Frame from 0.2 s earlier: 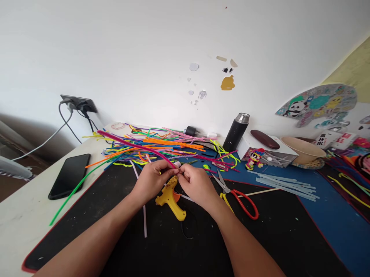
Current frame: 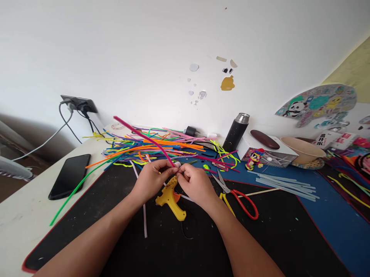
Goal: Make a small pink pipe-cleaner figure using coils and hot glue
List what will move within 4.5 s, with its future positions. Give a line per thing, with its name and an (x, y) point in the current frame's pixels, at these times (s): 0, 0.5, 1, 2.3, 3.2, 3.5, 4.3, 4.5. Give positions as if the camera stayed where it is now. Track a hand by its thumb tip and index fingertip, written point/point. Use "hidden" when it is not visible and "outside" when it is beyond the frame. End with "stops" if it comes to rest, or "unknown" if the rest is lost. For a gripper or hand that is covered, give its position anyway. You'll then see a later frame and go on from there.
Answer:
magenta pipe cleaner: (149, 139) (143, 145) (144, 158) (142, 143) (146, 151) (142, 144) (148, 140) (155, 136)
right hand: (179, 174)/(180, 178) (178, 169)/(179, 172) (181, 166)/(182, 171) (179, 169)/(179, 172) (181, 169)/(180, 174) (180, 172)/(180, 177) (181, 175)/(180, 179) (180, 176)/(179, 180)

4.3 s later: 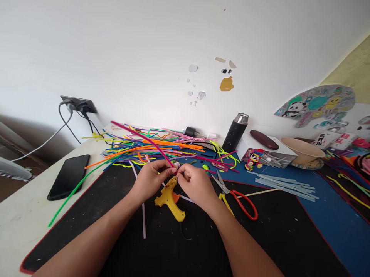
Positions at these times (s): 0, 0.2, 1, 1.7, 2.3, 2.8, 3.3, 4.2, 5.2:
magenta pipe cleaner: (147, 140) (154, 137) (145, 143) (145, 147) (159, 141) (152, 140) (148, 158) (145, 145) (164, 144)
right hand: (180, 175)/(180, 179) (179, 176)/(179, 180) (178, 170)/(177, 172) (180, 170)/(180, 175) (181, 176)/(180, 181) (179, 172)/(178, 175) (180, 167)/(180, 171) (180, 172)/(180, 177) (180, 175)/(180, 178)

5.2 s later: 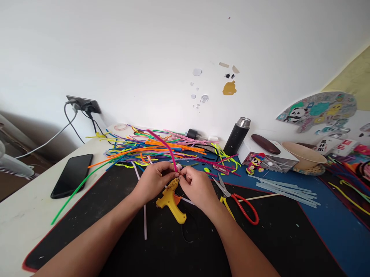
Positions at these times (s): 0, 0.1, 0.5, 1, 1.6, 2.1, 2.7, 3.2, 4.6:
magenta pipe cleaner: (166, 145) (173, 161) (152, 154) (151, 151) (157, 151) (161, 145) (153, 159) (155, 155) (154, 151)
right hand: (182, 177)/(181, 180) (182, 176)/(181, 179) (182, 170)/(182, 174) (182, 171)/(182, 176) (182, 177)/(181, 181) (180, 173)/(181, 178) (181, 168)/(182, 171) stops

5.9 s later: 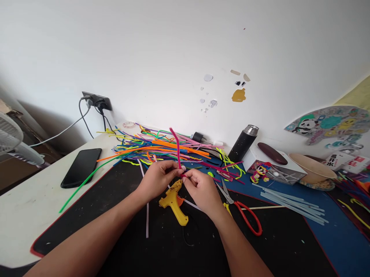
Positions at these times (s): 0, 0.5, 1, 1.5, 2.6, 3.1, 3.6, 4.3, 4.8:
magenta pipe cleaner: (178, 150) (174, 147) (176, 147) (175, 147) (164, 163) (166, 158) (181, 158) (181, 165) (166, 148)
left hand: (183, 170)/(180, 176) (183, 167)/(177, 174) (184, 170)/(181, 174) (183, 175)/(181, 177) (187, 173)/(183, 174) (183, 172)/(181, 175) (182, 175)/(180, 179) (181, 177)/(178, 183) (185, 170)/(181, 175)
right hand: (184, 178)/(184, 183) (184, 177)/(184, 183) (184, 179)/(184, 184) (184, 180)/(185, 185) (189, 171)/(189, 176) (188, 176)/(189, 181) (186, 180)/(186, 183) (186, 180)/(185, 183) (184, 174)/(184, 177)

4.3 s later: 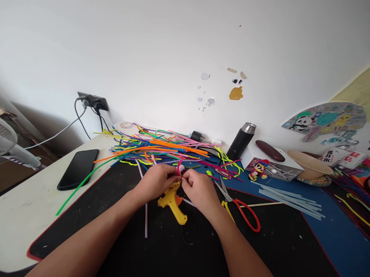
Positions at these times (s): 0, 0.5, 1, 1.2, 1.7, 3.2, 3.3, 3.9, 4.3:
magenta pipe cleaner: (179, 164) (163, 148) (162, 146) (164, 148) (186, 156) (161, 153) stops
left hand: (179, 177)/(177, 182) (183, 169)/(179, 175) (182, 166)/(178, 174) (180, 166)/(176, 175) (182, 173)/(181, 179) (182, 168)/(179, 173) stops
right hand: (185, 179)/(184, 182) (182, 173)/(182, 176) (185, 171)/(186, 177) (184, 174)/(184, 179) (184, 178)/(184, 183) (184, 170)/(185, 175) stops

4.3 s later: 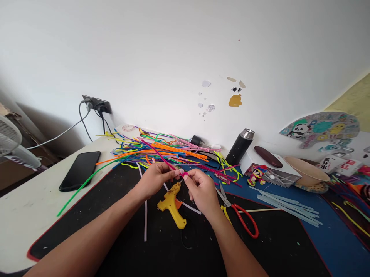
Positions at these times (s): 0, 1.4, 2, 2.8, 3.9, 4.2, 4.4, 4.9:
magenta pipe cleaner: (162, 157) (177, 162) (180, 163) (179, 158) (164, 154) (170, 156) (178, 158) (175, 158)
left hand: (183, 173)/(178, 178) (181, 174)/(179, 179) (183, 177)/(182, 177) (179, 181)/(175, 183) (183, 172)/(180, 176) (182, 171)/(178, 177) (182, 174)/(179, 180) (180, 178)/(178, 181)
right hand: (184, 175)/(186, 182) (181, 183)/(182, 189) (181, 182)/(183, 189) (180, 184)/(181, 189) (185, 175)/(187, 182) (183, 178)/(184, 185) (182, 181)/(183, 187) (182, 181)/(183, 186)

